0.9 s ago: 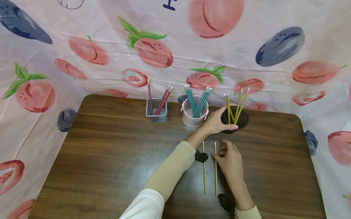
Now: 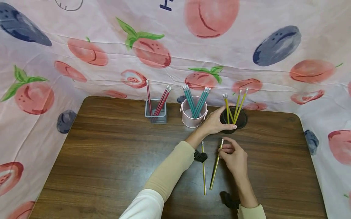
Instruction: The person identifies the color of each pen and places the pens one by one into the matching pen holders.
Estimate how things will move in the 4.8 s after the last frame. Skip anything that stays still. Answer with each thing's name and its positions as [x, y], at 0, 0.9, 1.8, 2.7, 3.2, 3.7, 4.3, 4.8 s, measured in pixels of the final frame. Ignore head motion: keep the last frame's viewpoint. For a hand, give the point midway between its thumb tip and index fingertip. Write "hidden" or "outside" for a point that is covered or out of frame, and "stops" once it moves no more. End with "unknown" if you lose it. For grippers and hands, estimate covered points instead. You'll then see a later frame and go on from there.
yellow pencil with eraser: [217, 164] [231, 146] [245, 115] [253, 97] [241, 107] stops
right hand: [215, 144] [235, 126] [252, 99] [263, 81] [255, 84] [253, 96] [242, 111] [227, 132]

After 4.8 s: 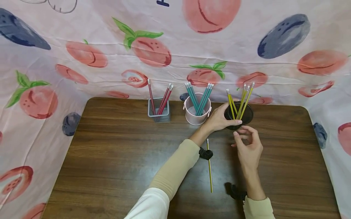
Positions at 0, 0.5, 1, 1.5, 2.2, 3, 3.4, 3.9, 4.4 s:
yellow pencil with eraser: [210, 166] [210, 166] [210, 166] [211, 166] [217, 163] [239, 151] [245, 141] [249, 126] [253, 115]
right hand: [232, 129] [218, 135] [205, 141] [206, 142] [214, 139] [241, 127] [249, 117] [253, 103] [259, 92]

